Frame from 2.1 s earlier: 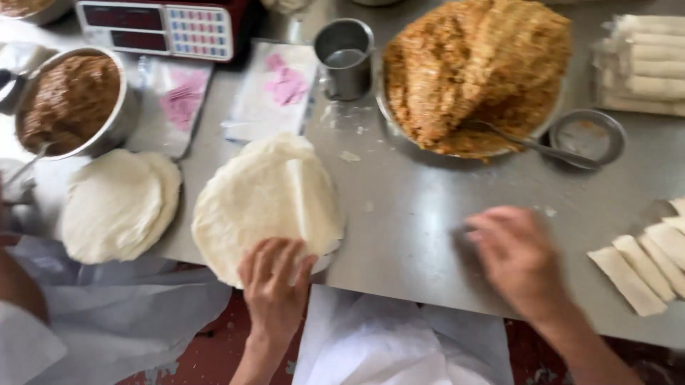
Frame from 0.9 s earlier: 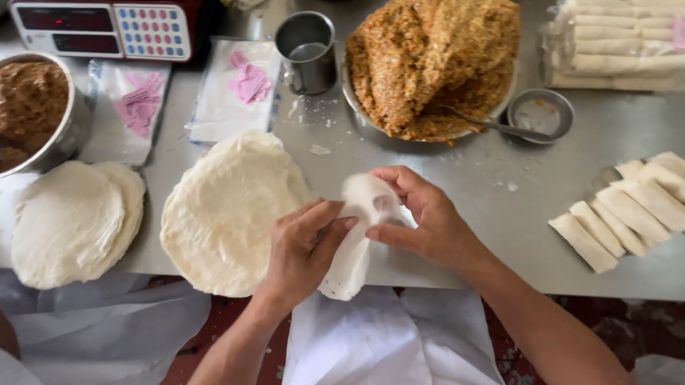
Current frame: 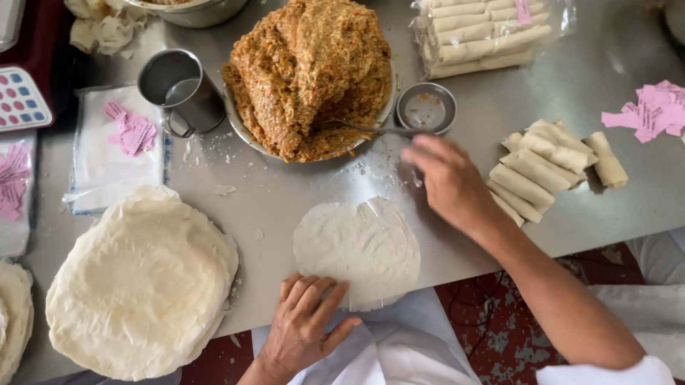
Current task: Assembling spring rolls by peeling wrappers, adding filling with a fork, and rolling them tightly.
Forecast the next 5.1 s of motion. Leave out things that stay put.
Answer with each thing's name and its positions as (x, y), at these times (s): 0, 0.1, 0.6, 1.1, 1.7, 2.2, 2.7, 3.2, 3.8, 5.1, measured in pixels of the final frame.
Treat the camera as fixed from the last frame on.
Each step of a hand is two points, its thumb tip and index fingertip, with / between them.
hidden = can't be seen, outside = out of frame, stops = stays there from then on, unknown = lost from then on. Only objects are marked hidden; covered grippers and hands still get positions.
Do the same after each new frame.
metal fork: (380, 129) (380, 129) (380, 129) (380, 129) (380, 102) (380, 96) (407, 217) (432, 252) (376, 116) (378, 126)
thin spring roll wrapper: (356, 252) (356, 252) (356, 252) (356, 252) (356, 252) (356, 252) (356, 252) (356, 252) (353, 238) (349, 233)
left hand: (359, 319)/(345, 287) (359, 316)/(343, 286) (343, 274)/(326, 249) (346, 279)/(321, 248) (328, 268)/(316, 250) (325, 268)/(316, 252) (294, 262)/(293, 244) (344, 300)/(352, 296) (335, 252)/(339, 260) (339, 275)/(362, 245)
right hand: (426, 159)/(403, 157) (411, 156)/(419, 137) (344, 275)/(330, 222) (346, 269)/(353, 206) (400, 109)/(409, 108) (392, 99)/(410, 113) (441, 219)/(414, 210) (465, 257)/(442, 251) (391, 105)/(378, 114) (391, 247)/(390, 237)

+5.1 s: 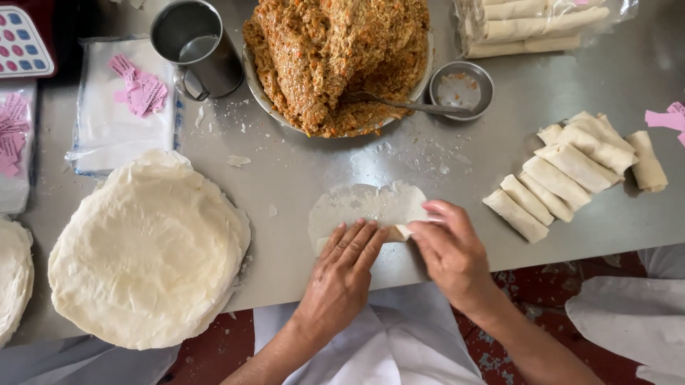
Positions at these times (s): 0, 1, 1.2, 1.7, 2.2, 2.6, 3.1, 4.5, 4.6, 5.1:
thin spring roll wrapper: (371, 216) (373, 226) (373, 221) (371, 219) (372, 214) (378, 199) (429, 213) hidden hidden hidden
thin spring roll wrapper: hidden hidden hidden hidden hidden hidden hidden (124, 253) (117, 254) (227, 234)
left hand: (355, 258)/(382, 229) (367, 257)/(363, 249) (370, 253)/(371, 246) (369, 231)/(358, 225) (360, 225)/(357, 205) (352, 215)/(363, 192) (377, 207)/(382, 206) (118, 293)/(132, 288) (106, 286)/(118, 282) (209, 261)/(222, 261)
right hand: (412, 234)/(412, 223) (387, 257)/(379, 249) (383, 240)/(377, 229) (380, 232)/(379, 230) (386, 221)/(381, 211) (388, 212)/(380, 194) (414, 230)/(410, 197) (168, 271)/(150, 260) (143, 301)/(88, 253) (257, 223)/(238, 227)

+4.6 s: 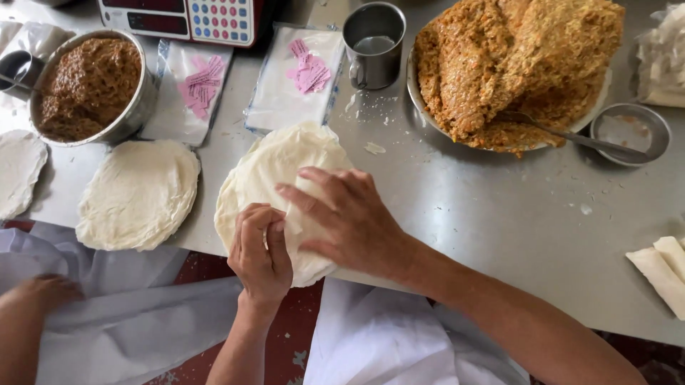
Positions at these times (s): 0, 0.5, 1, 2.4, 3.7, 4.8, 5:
metal fork: (573, 137) (573, 137) (573, 137) (573, 137) (578, 111) (549, 273) (542, 271)
thin spring roll wrapper: (289, 198) (394, 206) (537, 194) (508, 245) stops
left hand: (276, 220)/(281, 220) (354, 226)/(363, 229) (465, 212)/(474, 206) (452, 266)/(437, 232) (456, 267)/(441, 231) (468, 291)/(480, 296) (471, 292)/(483, 295)
right hand: (294, 242)/(280, 189) (431, 203)/(414, 201) (588, 222)/(576, 212) (451, 279)/(450, 214) (611, 111)/(587, 107) (585, 290)/(560, 273) (579, 281)/(555, 271)

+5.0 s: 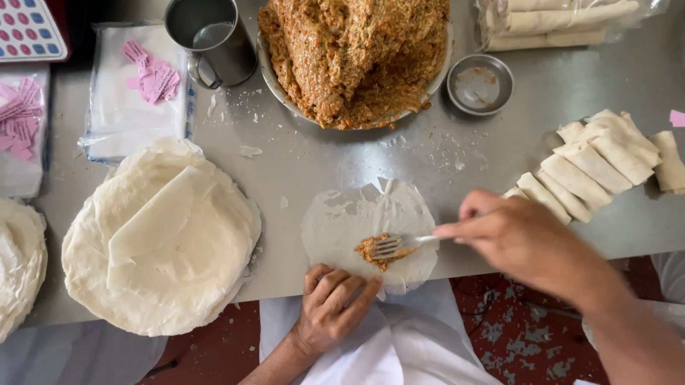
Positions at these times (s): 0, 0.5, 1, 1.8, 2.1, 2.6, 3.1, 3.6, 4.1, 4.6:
metal fork: (430, 237) (409, 89) (430, 99) stops
thin spring roll wrapper: (368, 232) (378, 215) (366, 220) (362, 218) (354, 225) (363, 210) (364, 210) (362, 208) (365, 203) (364, 184)
left hand: (367, 281)/(377, 281) (347, 210)/(353, 210) (363, 255)/(350, 231) (353, 264)/(380, 232) (329, 258)/(324, 242) (370, 258)/(360, 228) (369, 238)/(367, 229) (358, 217)/(353, 212) (356, 213)/(354, 195) (346, 199)/(355, 173)
right hand: (459, 239)/(440, 235) (415, 82)/(410, 82) (375, 256)/(364, 209) (408, 234)/(406, 220) (387, 241)/(387, 224) (385, 238)/(375, 217) (381, 222)/(375, 210) (376, 215)/(374, 215) (378, 207)/(372, 199) (377, 197)/(373, 176)

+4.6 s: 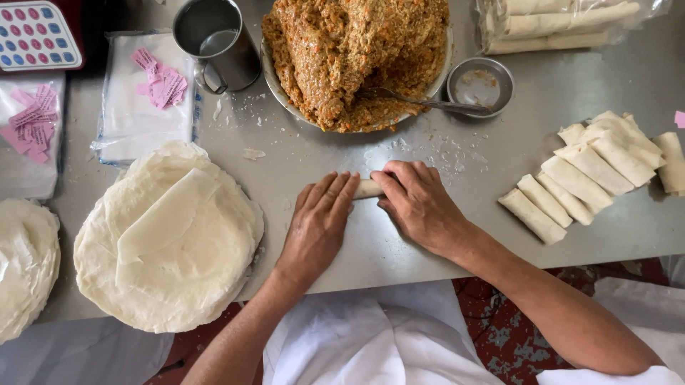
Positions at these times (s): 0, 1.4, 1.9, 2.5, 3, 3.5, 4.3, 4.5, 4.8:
metal fork: (430, 103) (430, 103) (430, 103) (430, 103) (430, 103) (430, 103) (430, 103) (430, 103) (419, 91)
thin spring roll wrapper: (366, 188) (541, 198) (544, 202) (548, 207) stops
thin spring roll wrapper: (171, 229) (171, 229) (158, 259) (265, 230) (373, 240) stops
left hand: (348, 202)/(358, 177) (213, 298)/(199, 286) (158, 309)/(154, 300) (216, 222)/(215, 223) (360, 322)/(349, 286) (355, 299)/(342, 270) (352, 262)/(335, 237) (352, 261)/(333, 234) (347, 259)/(333, 235)
right hand: (380, 200)/(375, 180) (526, 194)/(528, 184) (187, 292)/(174, 288) (288, 188)/(284, 181) (457, 248)/(431, 253) (444, 129)/(460, 118) (366, 246)/(373, 181) (384, 187)/(390, 156) (423, 94)/(427, 84)

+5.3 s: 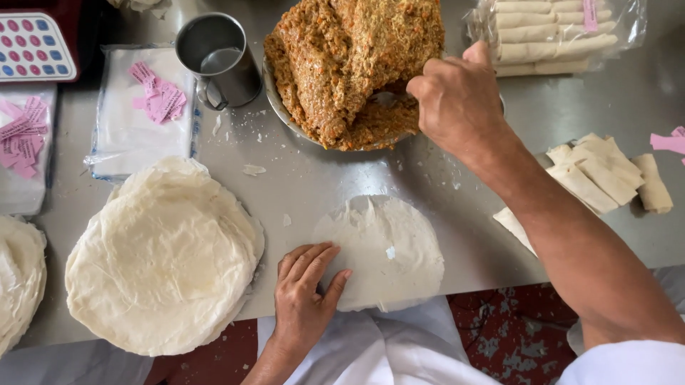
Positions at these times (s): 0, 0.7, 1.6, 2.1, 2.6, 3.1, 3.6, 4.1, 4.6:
metal fork: (405, 96) (412, 262) (406, 117) (427, 118) stops
thin spring roll wrapper: (379, 252) (379, 252) (379, 252) (379, 252) (371, 232) (373, 238) (372, 235) (355, 237) (364, 229)
left hand: (347, 270)/(337, 251) (358, 311)/(363, 306) (356, 303)/(365, 306) (357, 300)/(365, 304) (354, 242)/(350, 233) (348, 281)/(347, 277) (364, 285)/(382, 254) (329, 273)/(328, 261) (362, 266)/(361, 247)
right hand: (423, 77)/(425, 103) (431, 256)/(414, 258) (400, 128)/(404, 135) (394, 234)/(384, 232) (396, 254)/(374, 233) (395, 281)/(369, 266) (416, 264)/(420, 226) (383, 263)/(374, 246) (383, 259)/(373, 243)

